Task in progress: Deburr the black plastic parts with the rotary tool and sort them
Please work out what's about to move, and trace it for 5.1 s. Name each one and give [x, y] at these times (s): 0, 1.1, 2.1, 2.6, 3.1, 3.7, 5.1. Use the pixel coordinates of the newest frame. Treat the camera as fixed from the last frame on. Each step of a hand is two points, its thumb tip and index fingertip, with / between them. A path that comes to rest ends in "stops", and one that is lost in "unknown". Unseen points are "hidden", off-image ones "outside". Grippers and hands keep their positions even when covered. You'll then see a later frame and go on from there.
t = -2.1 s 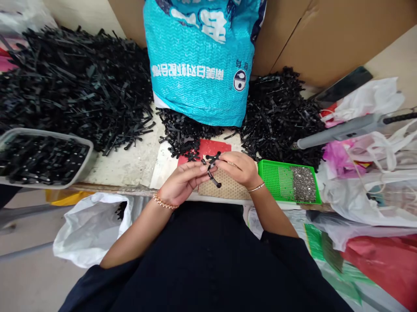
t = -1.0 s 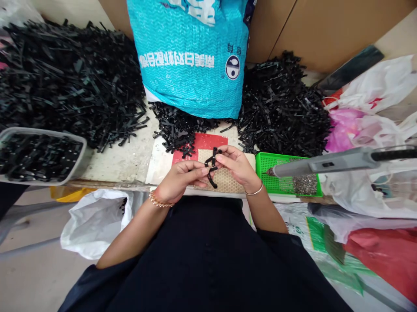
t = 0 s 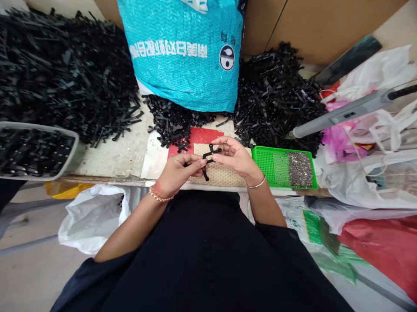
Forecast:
grey corded rotary tool: [339, 115] [339, 115] [339, 115] [339, 115] [339, 115] [339, 115] [354, 180]
black plastic part with jointed arms: [208, 161] [203, 160] [201, 157] [203, 155] [210, 154] [213, 155] [243, 165]
left hand: [212, 162]/[206, 164] [207, 160]/[201, 163] [205, 155]/[193, 144] [209, 156]/[204, 159] [219, 160]/[209, 158] [221, 157]/[213, 156] [251, 167]/[242, 164]
right hand: [211, 158]/[213, 144] [205, 153]/[210, 147] [207, 153]/[211, 153] [206, 165]/[209, 157] [213, 165]/[217, 151] [216, 161]/[214, 152] [317, 168]/[310, 165]

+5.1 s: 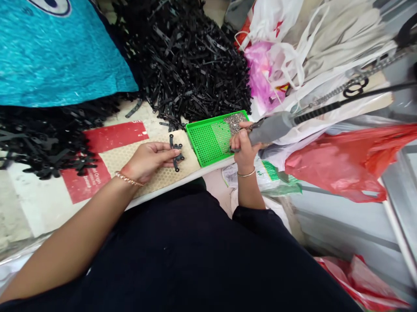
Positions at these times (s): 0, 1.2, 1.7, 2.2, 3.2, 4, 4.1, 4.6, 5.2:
grey corded rotary tool: [264, 132] [260, 135] [260, 134] [274, 132] [216, 104] [215, 107] [215, 108] [216, 109] [196, 104]
right hand: [242, 128]/[240, 126] [238, 131]/[237, 129] [236, 131]/[237, 129] [250, 123]/[245, 118] [191, 96]/[183, 99] [185, 102]/[181, 98] [189, 103]/[177, 95] [183, 110]/[179, 99] [164, 117]/[167, 116]

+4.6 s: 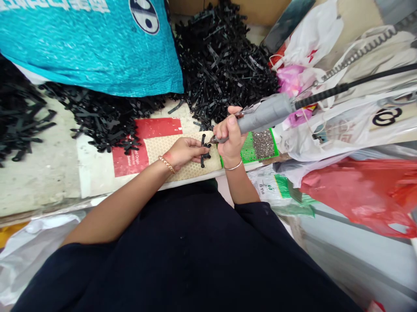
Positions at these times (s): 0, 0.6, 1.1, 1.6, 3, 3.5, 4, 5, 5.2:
grey corded rotary tool: [256, 117] [242, 110] [288, 93] [288, 93] [288, 93] [288, 93] [288, 93] [245, 94] [255, 100]
right hand: [229, 114]/[222, 105] [214, 117]/[210, 117] [272, 120]/[258, 110] [250, 153]/[253, 161] [245, 157]/[244, 140] [257, 161]/[252, 154] [260, 160]/[254, 159] [217, 127]/[221, 90] [223, 120]/[224, 95]

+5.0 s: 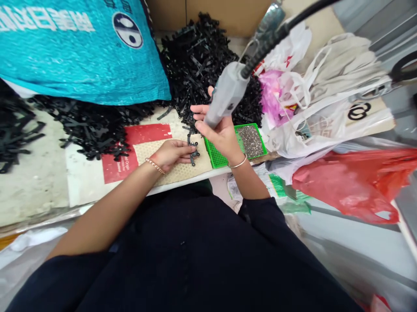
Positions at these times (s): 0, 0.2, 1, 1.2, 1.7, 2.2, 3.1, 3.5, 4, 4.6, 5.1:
grey corded rotary tool: [223, 97] [233, 102] [267, 138] [267, 138] [265, 138] [262, 138] [264, 137] [262, 138] [284, 135] [237, 127] [236, 127]
right hand: [197, 128]/[201, 95] [203, 121]/[204, 99] [251, 134]/[249, 134] [251, 134]/[249, 134] [248, 134]/[247, 134] [245, 135]/[244, 134] [246, 134]/[245, 133] [245, 134]/[245, 134] [263, 127]/[254, 125] [214, 122]/[210, 125] [212, 123]/[211, 125]

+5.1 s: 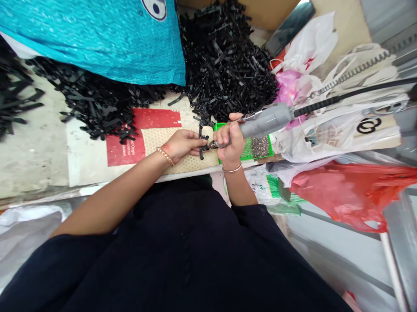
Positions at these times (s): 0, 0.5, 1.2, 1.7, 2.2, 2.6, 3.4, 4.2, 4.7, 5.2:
grey corded rotary tool: [255, 125] [252, 127] [237, 121] [284, 136] [280, 137] [279, 136] [280, 136] [286, 139] [256, 115] [252, 116]
left hand: [213, 143]/[203, 144] [214, 143]/[202, 144] [213, 146]/[202, 145] [213, 144]/[205, 143] [207, 148]/[204, 143] [206, 148]/[204, 143] [206, 148]/[203, 143] [207, 148]/[204, 143] stops
right hand: [235, 118]/[230, 120] [230, 120]/[224, 121] [207, 132]/[201, 129] [269, 128]/[264, 128] [264, 131]/[262, 130] [263, 131]/[261, 130] [262, 132]/[260, 130] [270, 131]/[267, 128] [234, 108]/[227, 107] [231, 108]/[225, 108]

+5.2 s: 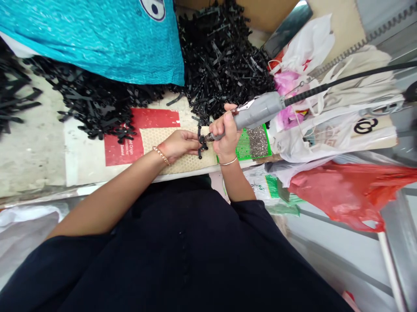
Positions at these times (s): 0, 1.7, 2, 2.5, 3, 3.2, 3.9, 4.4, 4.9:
grey corded rotary tool: [250, 115] [247, 118] [242, 114] [236, 126] [240, 142] [235, 139] [225, 136] [221, 133] [227, 134]
black plastic part with jointed arms: [201, 142] [201, 143] [202, 143] [202, 142] [111, 94] outside hidden hidden hidden
left hand: [208, 149]/[203, 144] [205, 149]/[203, 144] [207, 150]/[202, 145] [204, 145]/[204, 141] [129, 111]/[132, 102] outside outside outside outside
right hand: [228, 108]/[224, 108] [223, 114]/[220, 113] [214, 114]/[213, 116] [226, 119]/[230, 118] [239, 135]/[241, 128] [230, 131]/[232, 126] [215, 132]/[218, 123] [209, 131]/[214, 121] [216, 129]/[219, 122]

